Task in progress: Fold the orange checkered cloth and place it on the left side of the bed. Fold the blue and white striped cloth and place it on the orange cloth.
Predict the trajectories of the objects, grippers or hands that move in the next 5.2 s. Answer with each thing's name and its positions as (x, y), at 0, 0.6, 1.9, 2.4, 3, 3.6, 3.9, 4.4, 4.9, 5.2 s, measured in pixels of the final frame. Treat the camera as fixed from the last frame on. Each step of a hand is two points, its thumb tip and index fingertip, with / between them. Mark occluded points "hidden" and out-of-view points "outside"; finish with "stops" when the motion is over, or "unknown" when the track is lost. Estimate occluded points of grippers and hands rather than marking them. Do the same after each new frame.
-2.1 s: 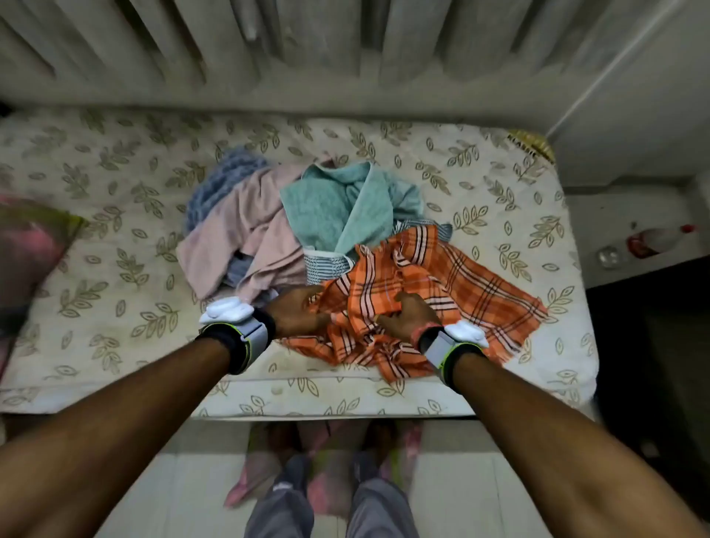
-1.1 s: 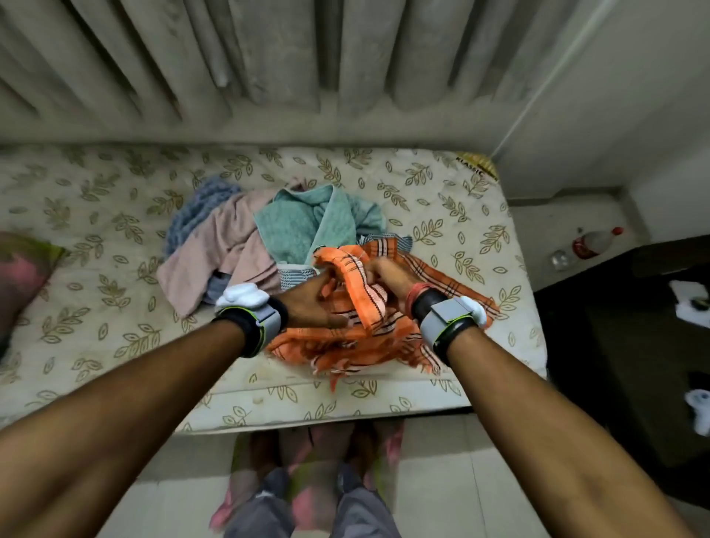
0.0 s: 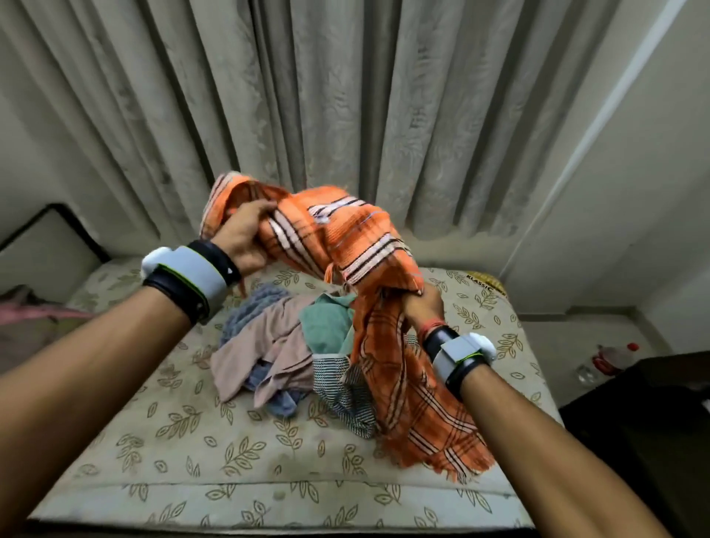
orange checkered cloth: (372, 277) (304, 313) (60, 352) (105, 403) stops
blue and white striped cloth: (344, 390) (344, 390) (344, 390) (344, 390) (370, 371) (376, 381) (363, 394) (351, 372) (286, 356) (218, 343)
left hand: (283, 212)/(293, 219) (231, 256)/(225, 243) outside (83, 327)/(95, 339) (225, 383)/(228, 387) (256, 382)/(259, 385) (266, 358)/(268, 363) (333, 369)/(328, 337) (251, 332)/(259, 325) (152, 339)/(179, 327)
right hand: (399, 284)/(395, 288) (184, 232)/(179, 209) (52, 302)/(56, 299) (162, 335)/(164, 332) (324, 362)/(357, 364) (348, 391)/(356, 389) (337, 358)/(355, 366) (307, 321)/(325, 331) (292, 383)/(283, 337) (225, 358)/(215, 341)

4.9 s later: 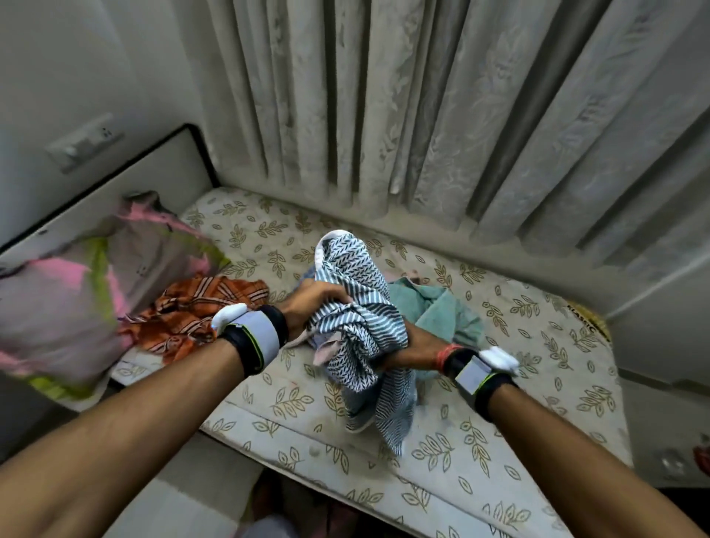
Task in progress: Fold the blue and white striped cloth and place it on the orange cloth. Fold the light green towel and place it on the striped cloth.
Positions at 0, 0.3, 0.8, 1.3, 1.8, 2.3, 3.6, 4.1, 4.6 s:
blue and white striped cloth: (364, 333) (301, 297) (212, 325) (213, 344) stops
light green towel: (435, 313) (435, 313) (435, 313) (435, 313) (435, 313) (410, 302) (228, 249) (188, 272) (222, 321)
left hand: (350, 306)/(357, 299) (263, 283)/(284, 277) (171, 299)/(170, 301) (248, 314)/(247, 320) (327, 341)/(327, 340) (338, 320)/(339, 337) (184, 221)/(194, 205) (155, 240)/(155, 234) (254, 307)/(260, 303)
right hand: (372, 367)/(371, 316) (313, 319)/(307, 298) (231, 296)/(246, 283) (319, 325)/(337, 321) (406, 336)/(454, 365) (389, 309)/(390, 314) (238, 251)/(233, 254) (239, 275)/(235, 275) (328, 306)/(356, 338)

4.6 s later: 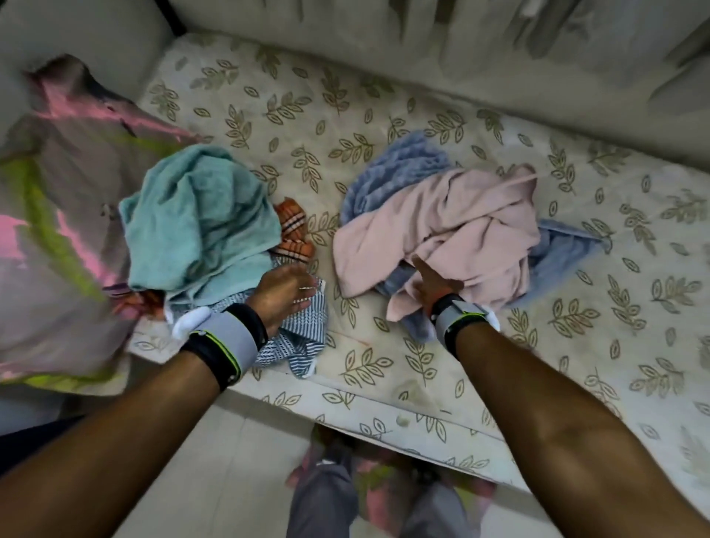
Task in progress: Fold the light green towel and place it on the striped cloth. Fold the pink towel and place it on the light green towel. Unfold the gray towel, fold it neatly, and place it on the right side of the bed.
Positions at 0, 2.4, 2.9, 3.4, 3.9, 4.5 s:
pink towel: (449, 235) (136, 185) (173, 204) stops
blue-gray towel: (394, 172) (394, 172) (394, 172) (394, 172) (444, 241) (490, 258)
left hand: (304, 279)/(312, 271) outside (178, 217)/(175, 211) (341, 323)/(338, 311) (364, 311)/(365, 304) (674, 176)/outside
right hand: (411, 250)/(445, 283) (130, 171)/(176, 135) (343, 288)/(346, 288) (402, 352)/(442, 332) (447, 304)/(443, 319) outside/(698, 206)

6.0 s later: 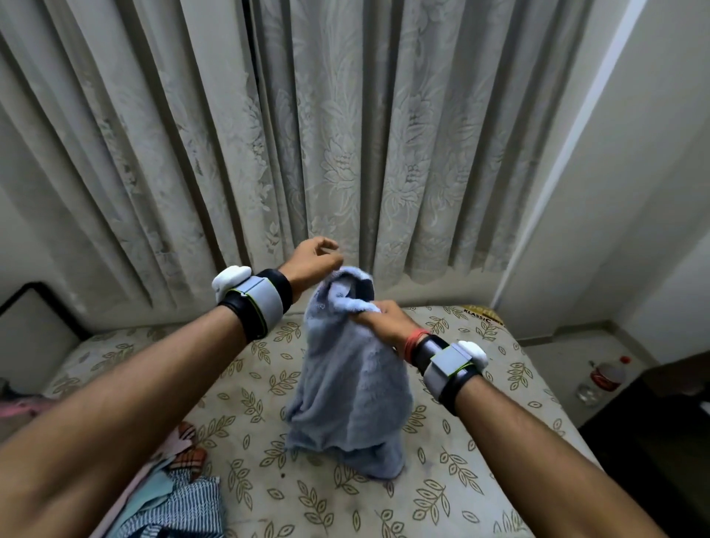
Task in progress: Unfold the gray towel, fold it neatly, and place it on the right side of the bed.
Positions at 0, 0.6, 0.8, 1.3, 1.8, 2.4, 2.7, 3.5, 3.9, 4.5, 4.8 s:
blue-gray towel: (349, 383) (345, 381) (341, 378) (325, 371) (326, 367) (321, 365) (318, 360) (323, 387) (321, 369) (333, 384) (337, 388)
left hand: (340, 262)/(343, 253) (345, 319)/(345, 278) (316, 307)/(323, 297) (284, 305)/(279, 303) (284, 262)/(290, 271) (332, 242)/(333, 250) (285, 220)/(287, 229) (320, 302)/(328, 301) (300, 243)/(286, 266) (257, 249)/(255, 248) (320, 308)/(337, 296)
right hand: (352, 314)/(350, 318) (354, 279)/(347, 271) (348, 277)/(342, 269) (349, 272)/(351, 269) (367, 271)/(364, 273) (334, 347)/(329, 349) (356, 381)/(364, 388) (319, 281)/(334, 295) (335, 327)/(358, 340) (371, 324)/(387, 342) (328, 306)/(355, 318)

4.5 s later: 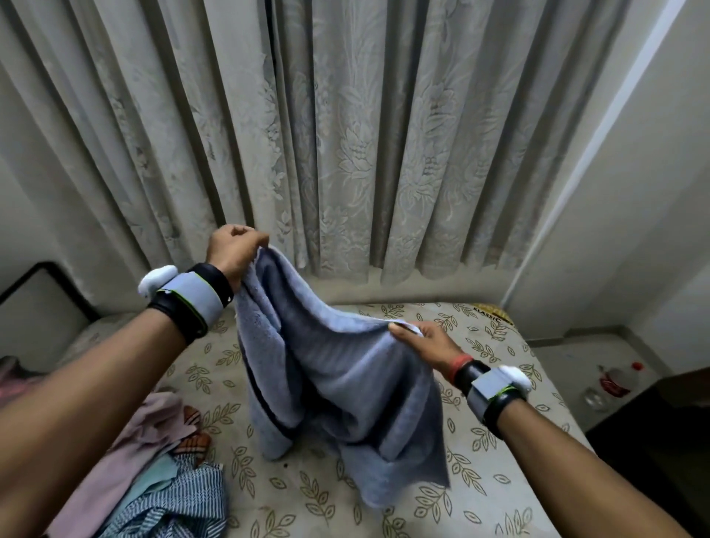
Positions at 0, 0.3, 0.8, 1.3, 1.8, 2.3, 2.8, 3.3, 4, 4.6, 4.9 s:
blue-gray towel: (344, 383) (349, 388) (343, 387) (332, 364) (335, 390) (322, 400) (320, 406) (323, 409) stops
left hand: (270, 240)/(268, 238) (332, 303)/(351, 292) (337, 283)/(335, 291) (277, 224)/(275, 230) (327, 264)/(324, 274) (331, 324)/(338, 315) (333, 327)/(342, 313) (326, 323)/(326, 320) (331, 337)/(334, 334) (338, 347)/(329, 339) (340, 347)/(334, 340)
right hand: (385, 322)/(400, 341) (342, 302)/(369, 316) (354, 329)/(378, 334) (399, 389)/(410, 396) (377, 334)/(385, 351) (353, 338)/(336, 324) (332, 332)/(344, 335) (339, 335)/(341, 332) (344, 321)/(334, 323) (344, 325)/(335, 327) (345, 328)/(337, 331)

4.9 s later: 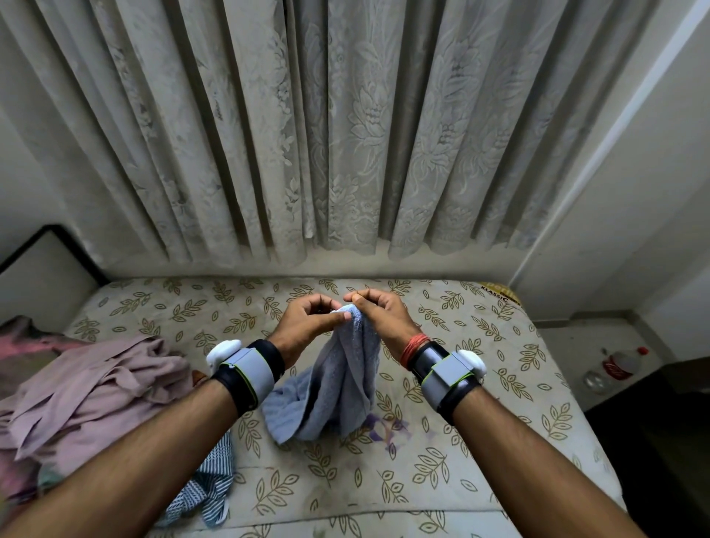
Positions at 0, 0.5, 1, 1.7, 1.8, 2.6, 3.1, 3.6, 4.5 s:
blue-gray towel: (333, 383) (335, 382) (336, 381) (334, 378) (334, 378) (333, 383) (331, 384) (330, 360) (343, 331)
left hand: (349, 318)/(343, 311) (349, 321)/(342, 315) (349, 323)/(350, 298) (338, 312)/(340, 307) (334, 313)/(336, 311) (330, 314)/(334, 310) (336, 316)/(336, 312) (322, 277)/(327, 280) (296, 165)/(303, 169)
right hand: (355, 299)/(346, 302) (357, 300)/(349, 302) (357, 313)/(341, 314) (343, 311)/(342, 322) (342, 311)/(338, 315) (336, 314)/(340, 322) (332, 318)/(342, 315) (357, 296)/(358, 329) (436, 411)/(442, 405)

